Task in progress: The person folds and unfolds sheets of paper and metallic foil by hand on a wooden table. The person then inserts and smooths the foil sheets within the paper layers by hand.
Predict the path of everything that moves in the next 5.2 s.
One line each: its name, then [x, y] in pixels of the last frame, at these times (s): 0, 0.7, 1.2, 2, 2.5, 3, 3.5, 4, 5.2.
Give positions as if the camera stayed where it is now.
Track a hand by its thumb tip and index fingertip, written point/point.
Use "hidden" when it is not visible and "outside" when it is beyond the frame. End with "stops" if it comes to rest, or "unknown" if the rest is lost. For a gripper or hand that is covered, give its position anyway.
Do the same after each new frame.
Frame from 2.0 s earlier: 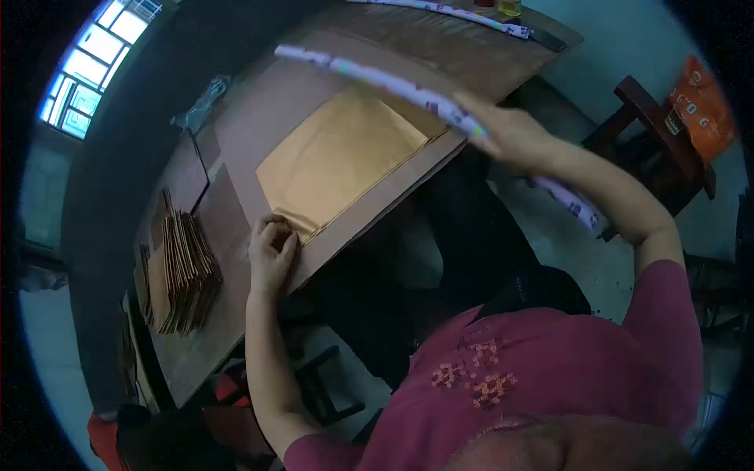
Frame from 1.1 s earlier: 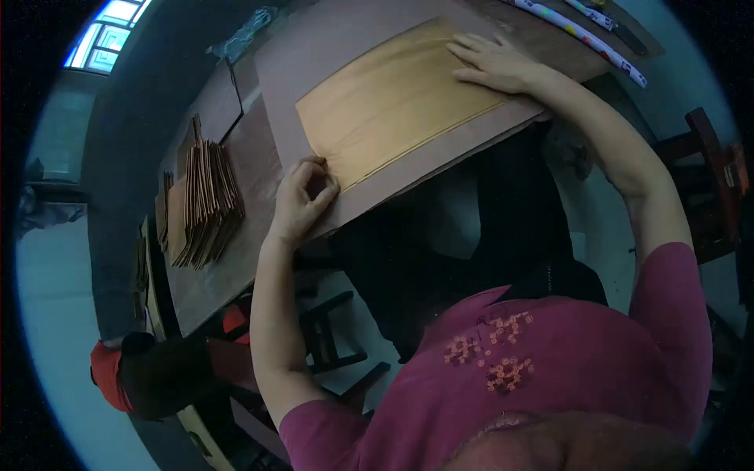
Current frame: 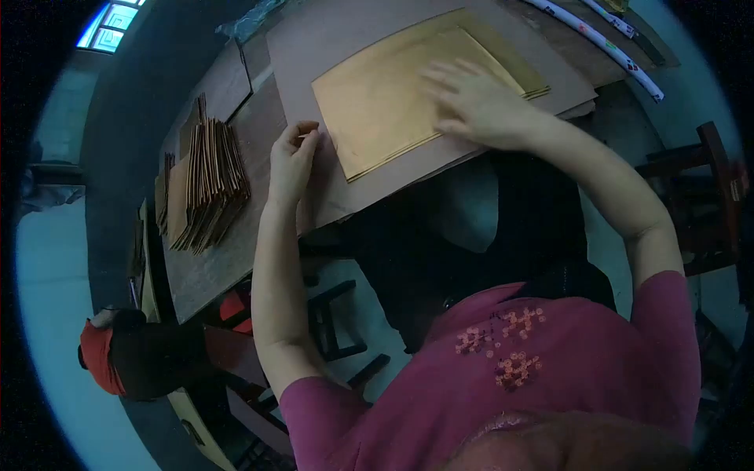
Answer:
folded gold foil paper: [412, 92] [416, 87] [437, 82] [488, 137] [502, 118] [468, 72] [473, 93] [470, 88] [478, 85]
left hand: [315, 131]/[318, 126] [324, 101]/[322, 107] [337, 128]/[344, 118] [404, 173]/[416, 150] [410, 171]/[419, 154] [395, 114]/[405, 112] [396, 112]/[394, 120] [394, 104]/[389, 115] [465, 116]/[440, 80]
right hand: [438, 124]/[423, 82] [410, 186]/[394, 144] [429, 139]/[411, 115] [549, 165]/[531, 136] [565, 142]/[555, 135] [539, 84]/[532, 84] [537, 78]/[550, 91] [533, 77]/[542, 82] [531, 77]/[540, 82]

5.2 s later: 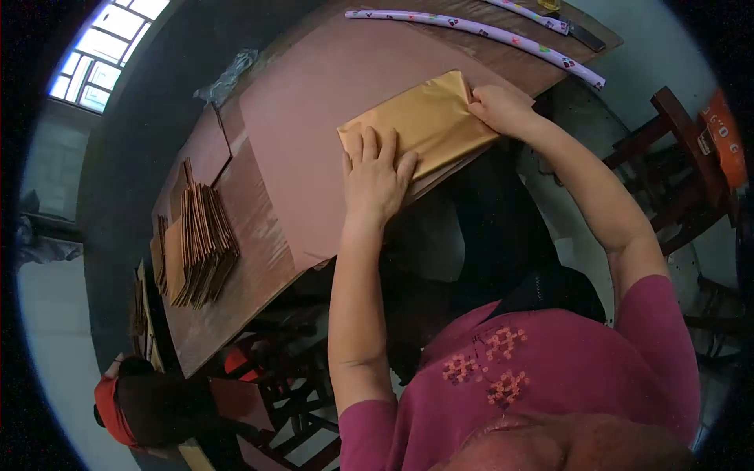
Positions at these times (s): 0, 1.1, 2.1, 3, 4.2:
folded gold foil paper: [422, 125] [430, 121] [409, 109] stops
left hand: [411, 156]/[386, 128] [428, 168]/[383, 129] [395, 149]/[371, 128] [391, 144]/[356, 119] [376, 142]/[365, 123]
right hand: [470, 104]/[480, 106] [437, 190]/[429, 145] [416, 179]/[409, 134] [459, 120]/[459, 91] [459, 124]/[461, 97]

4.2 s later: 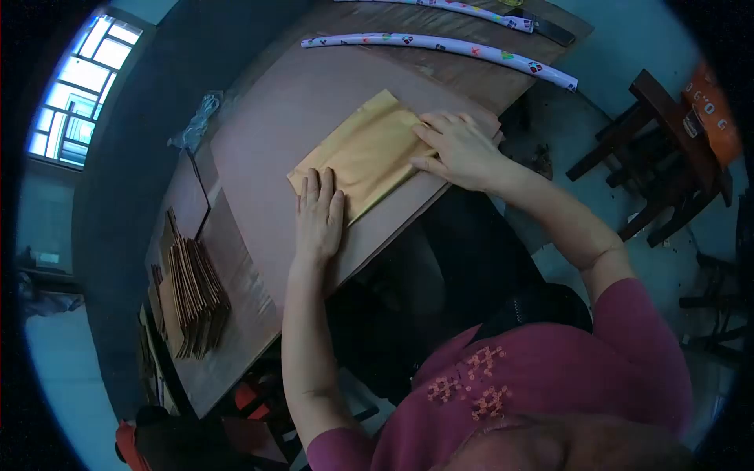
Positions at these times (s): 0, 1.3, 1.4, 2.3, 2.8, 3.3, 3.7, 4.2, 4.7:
folded gold foil paper: [363, 154] [365, 157] [363, 157] [335, 191] [345, 150] [320, 227] [329, 222] [340, 230] [350, 260]
left hand: [337, 192]/[325, 171] [346, 194]/[320, 169] [347, 193]/[321, 169] [255, 233]/[265, 215] [269, 244]/[274, 225] [215, 275]/[237, 221] [236, 229]/[249, 200] [244, 240]/[252, 208] [277, 201]/[270, 202]
right hand: [419, 162]/[419, 129] [384, 115]/[387, 89] [384, 118]/[388, 89] [340, 196]/[340, 185] [338, 171]/[331, 165] [308, 140]/[298, 148] [282, 115]/[288, 122] [319, 107]/[314, 130] [281, 172]/[286, 178]

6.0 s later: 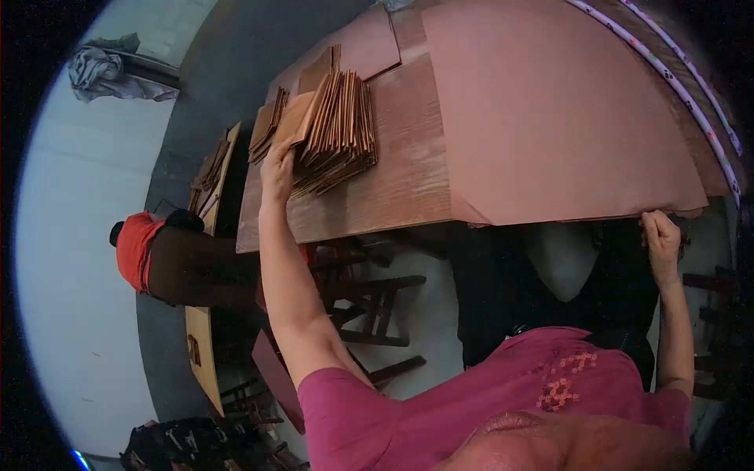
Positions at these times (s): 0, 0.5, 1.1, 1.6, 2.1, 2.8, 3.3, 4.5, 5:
folded gold foil paper: [298, 118] [302, 120] [299, 121] [297, 102] [502, 192] [515, 273] [477, 351] [484, 238] [459, 242]
left hand: [290, 147]/[292, 137] [300, 154]/[308, 124] [298, 139]/[296, 138] [232, 135]/[236, 125] [270, 202]/[294, 185] [401, 259]/[377, 213] [487, 324]/[466, 307] [388, 259]/[394, 230] [359, 257]/[365, 233]
right hand: [646, 214]/[647, 230] [645, 221]/[649, 235] [644, 220]/[648, 233] [638, 181]/[636, 169] [610, 84]/[564, 36] [598, 195]/[583, 188] [507, 303]/[490, 289] [592, 167]/[563, 145] [534, 213]/[512, 200]

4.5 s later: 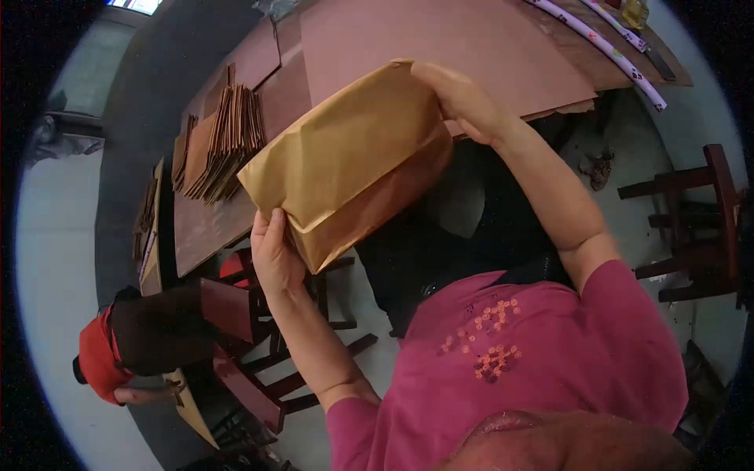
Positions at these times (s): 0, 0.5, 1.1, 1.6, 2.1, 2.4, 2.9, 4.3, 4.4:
folded gold foil paper: [348, 162] [339, 181] [338, 186] [329, 188] [323, 185] [324, 198] [394, 215] [408, 249] [415, 245]
left hand: [278, 210]/[280, 185] [260, 220]/[263, 201] [237, 217]/[270, 198] [287, 236]/[271, 197] [264, 231]/[255, 196] [261, 235]/[254, 201] [318, 215]/[316, 176] [344, 195]/[346, 185] [352, 209]/[358, 195]
right hand: [416, 67]/[396, 66] [394, 133]/[378, 133] [396, 148]/[377, 139] [399, 147]/[386, 136] [399, 148]/[380, 126] [405, 97]/[391, 69] [364, 179]/[347, 169] [395, 203]/[394, 197] [401, 202]/[400, 194]

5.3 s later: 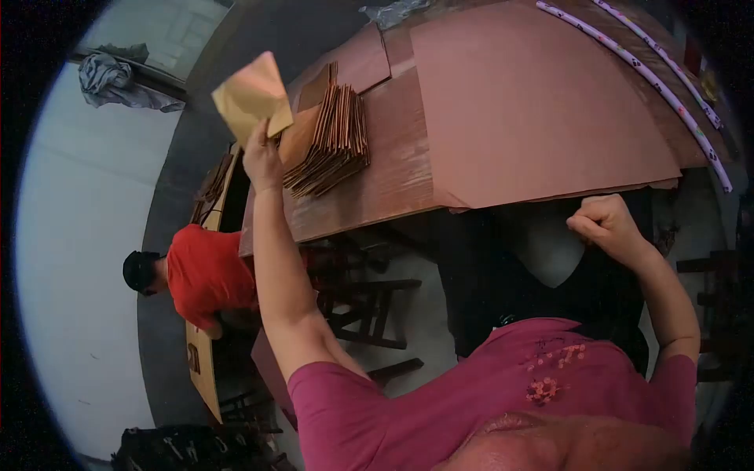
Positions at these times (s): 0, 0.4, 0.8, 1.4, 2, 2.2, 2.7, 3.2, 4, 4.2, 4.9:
folded gold foil paper: [252, 99] [300, 128] hidden hidden hidden hidden hidden hidden hidden hidden hidden
left hand: [266, 135]/[266, 119] [295, 153]/[298, 144] [351, 151]/[327, 132] [621, 305]/[644, 279] [619, 391]/[645, 380] [619, 389]/[645, 376] [614, 391]/[644, 376] [617, 386]/[641, 372] [619, 381]/[640, 366] stops
right hand: [573, 223]/[582, 230] [632, 242]/[631, 258] [678, 310]/[665, 316] [641, 390]/[623, 381] [643, 405]/[631, 393] [647, 401]/[633, 389] [648, 398]/[632, 381] [647, 390]/[631, 375] [647, 383]/[628, 369] [646, 384]/[629, 370] [654, 385]/[639, 374]

